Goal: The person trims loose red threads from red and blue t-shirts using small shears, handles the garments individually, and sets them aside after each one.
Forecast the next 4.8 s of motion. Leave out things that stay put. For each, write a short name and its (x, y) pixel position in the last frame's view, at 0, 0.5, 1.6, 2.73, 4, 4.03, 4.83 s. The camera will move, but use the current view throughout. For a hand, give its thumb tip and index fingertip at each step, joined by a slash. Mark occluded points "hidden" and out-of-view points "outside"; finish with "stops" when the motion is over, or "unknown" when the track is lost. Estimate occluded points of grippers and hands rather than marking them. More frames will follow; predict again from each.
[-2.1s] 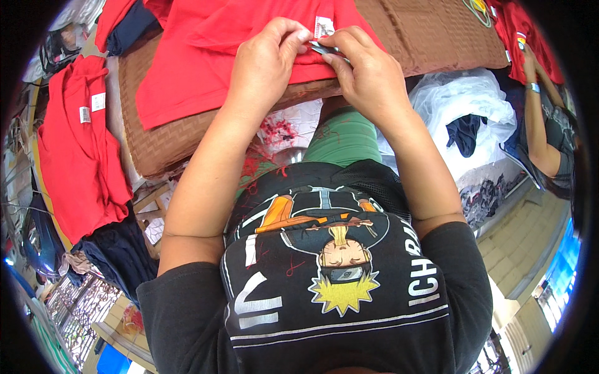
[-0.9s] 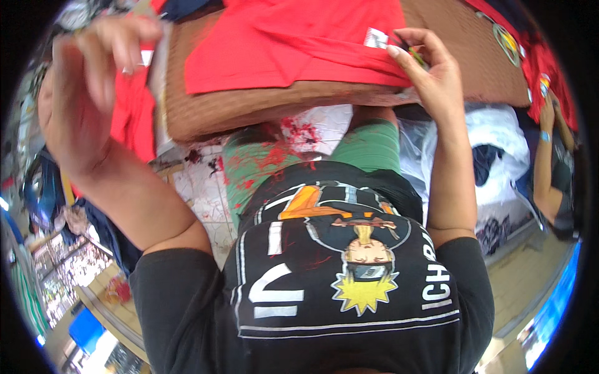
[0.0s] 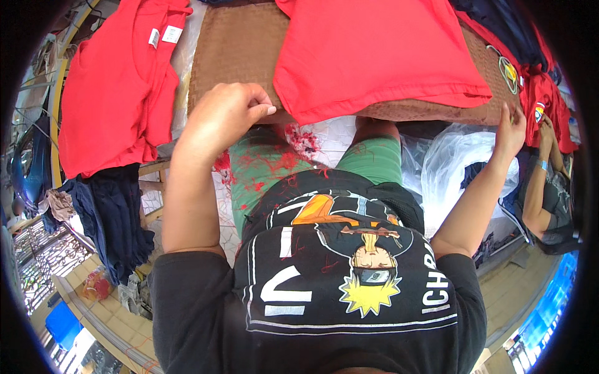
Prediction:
red t-shirt: (370, 42) (373, 44) (380, 49) (380, 49) (380, 49) (380, 49) (396, 30)
small yellow-green thread shears: (366, 71) (330, 76) (331, 80) (330, 78) (371, 61) (371, 64) (358, 85)
left hand: (271, 106)/(264, 102) (295, 78)/(290, 70) (312, 101)/(300, 89) (302, 101)/(295, 94) (276, 113)/(272, 86) (285, 112)/(282, 88) (329, 88)/(332, 67)
right hand: (504, 101)/(512, 101) (328, 83)/(326, 70) (331, 84)/(328, 74) (330, 84)/(326, 73) (369, 67)/(370, 48) (366, 70)/(368, 52) (363, 84)/(354, 67)

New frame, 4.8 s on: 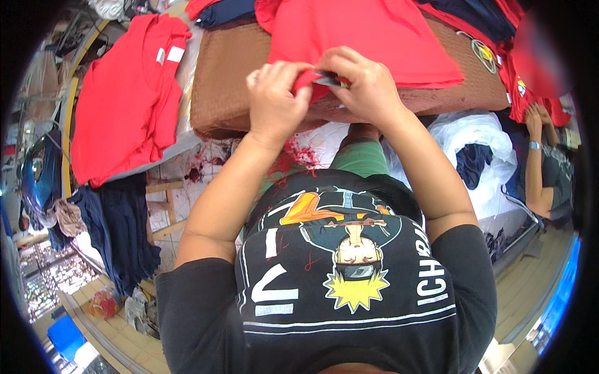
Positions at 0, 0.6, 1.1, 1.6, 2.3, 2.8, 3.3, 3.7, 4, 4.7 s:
red t-shirt: (354, 26) (383, 36) (393, 23) (347, 33) (336, 42) (337, 45) (339, 39) (338, 38) (337, 36) (349, 52)
small yellow-green thread shears: (331, 79) (471, 21) (443, 6) (391, 33) (347, 63) (349, 65) (348, 70) (341, 72) (345, 72) (440, 37)
left hand: (306, 84)/(305, 66) (274, 65)/(258, 42) (375, 51)/(362, 2) (246, 56)/(250, 38) (316, 73)/(325, 62) (309, 72)/(314, 68) (316, 67)/(313, 63) (316, 64)/(314, 64) (314, 64)/(312, 66) (278, 79)/(287, 54)
right hand: (335, 78)/(325, 64) (453, 23)/(444, 19) (429, 5)/(442, 7) (438, 10)/(445, 17) (340, 66)/(340, 54) (342, 68)/(339, 60) (342, 71)/(336, 63) (338, 74)/(332, 65) (342, 76)/(335, 69) (435, 44)/(434, 27)

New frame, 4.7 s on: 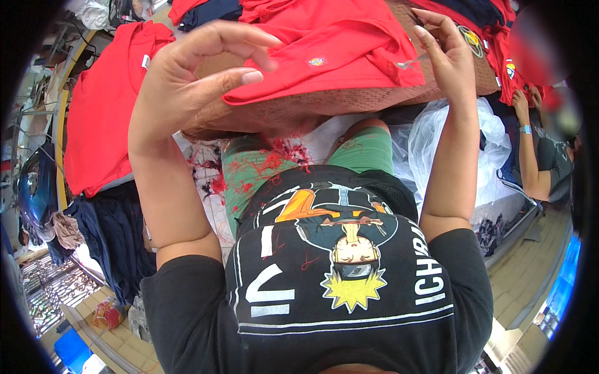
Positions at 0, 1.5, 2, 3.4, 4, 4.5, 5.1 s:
red t-shirt: (323, 39) outside (258, 52) (252, 55) (259, 51) (248, 54) (244, 52)
small yellow-green thread shears: (421, 22) outside (402, 51) (405, 108) (386, 80) (388, 55) (373, 65)
left hand: (254, 72)/(261, 47) (223, 71)/(220, 65) (243, 87)/(242, 75) (327, 58)/(331, 43) (354, 78)/(365, 67) (360, 63)/(352, 62) (356, 57)/(354, 62)
right hand: (417, 29)/(415, 13) outside (379, 49)/(380, 49) (390, 106)/(393, 103) (366, 79)/(372, 78) (383, 59)/(381, 47) (374, 67)/(370, 60)

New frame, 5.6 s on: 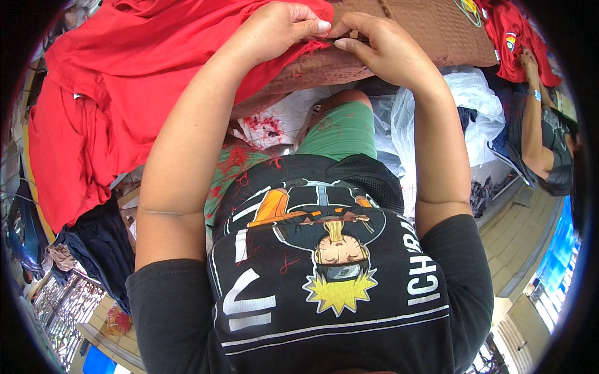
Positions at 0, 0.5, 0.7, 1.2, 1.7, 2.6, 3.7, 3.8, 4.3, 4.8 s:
red t-shirt: (173, 51) (131, 42) (185, 62) (181, 53) (177, 51) (176, 53) (179, 52) (179, 52) (202, 100) (182, 63)
small yellow-green thread shears: (343, 38) (386, 38) (348, 52) (342, 25) (344, 32) (346, 33) (328, 38) (324, 37) (380, 44) (346, 42)
left hand: (322, 29)/(319, 35) (274, 71)/(278, 44) (298, 60)/(309, 31) (302, 43)/(301, 22) (299, 19)/(289, 22) (298, 27)/(303, 19) (300, 22)/(297, 23) (301, 23)/(298, 23) (231, 56)/(228, 88) (287, 74)/(278, 62)
right hand: (342, 41)/(338, 34) (371, 41)/(365, 21) (338, 57)/(324, 33) (314, 28)/(311, 34) (316, 32)/(319, 32) (316, 26)/(321, 20) (331, 46)/(335, 35) (329, 47)/(333, 37) (361, 48)/(356, 14) (329, 47)/(333, 31)

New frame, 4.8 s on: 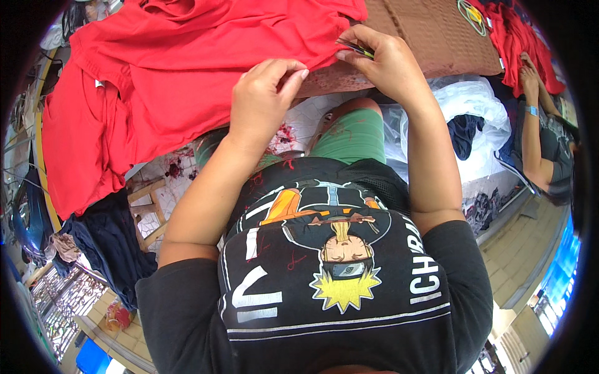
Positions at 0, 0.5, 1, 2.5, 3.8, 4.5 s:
red t-shirt: (206, 61) (203, 67) (203, 67) (198, 37) (195, 46) (202, 48)
small yellow-green thread shears: (359, 50) (361, 51) (343, 99) (366, 37) (379, 42) (364, 72)
left hand: (304, 77)/(296, 66) (303, 91)/(288, 69) (294, 98)/(291, 89) (337, 29)/(338, 24) (310, 34)/(309, 29) (308, 29)/(316, 37)
right hand: (343, 53)/(347, 38) (342, 60)/(349, 32) (332, 107)/(343, 96) (348, 40)/(352, 64) (353, 30)/(347, 48) (352, 80)/(366, 65)

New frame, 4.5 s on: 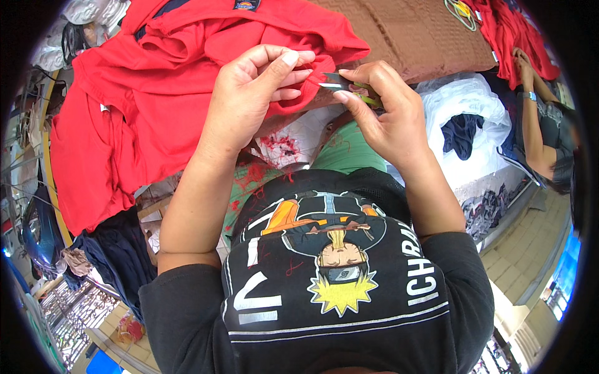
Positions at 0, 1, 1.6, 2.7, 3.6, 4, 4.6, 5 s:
red t-shirt: (197, 77) hidden (215, 84) (215, 5) (257, 62) (236, 52) (253, 63) (245, 62)
small yellow-green thread shears: (348, 87) (350, 82) (401, 53) hidden (348, 59) (353, 73) (354, 93) (354, 84)
right hand: (338, 96)/(350, 79) (344, 92)/(358, 80) (388, 56)/(398, 42) unknown

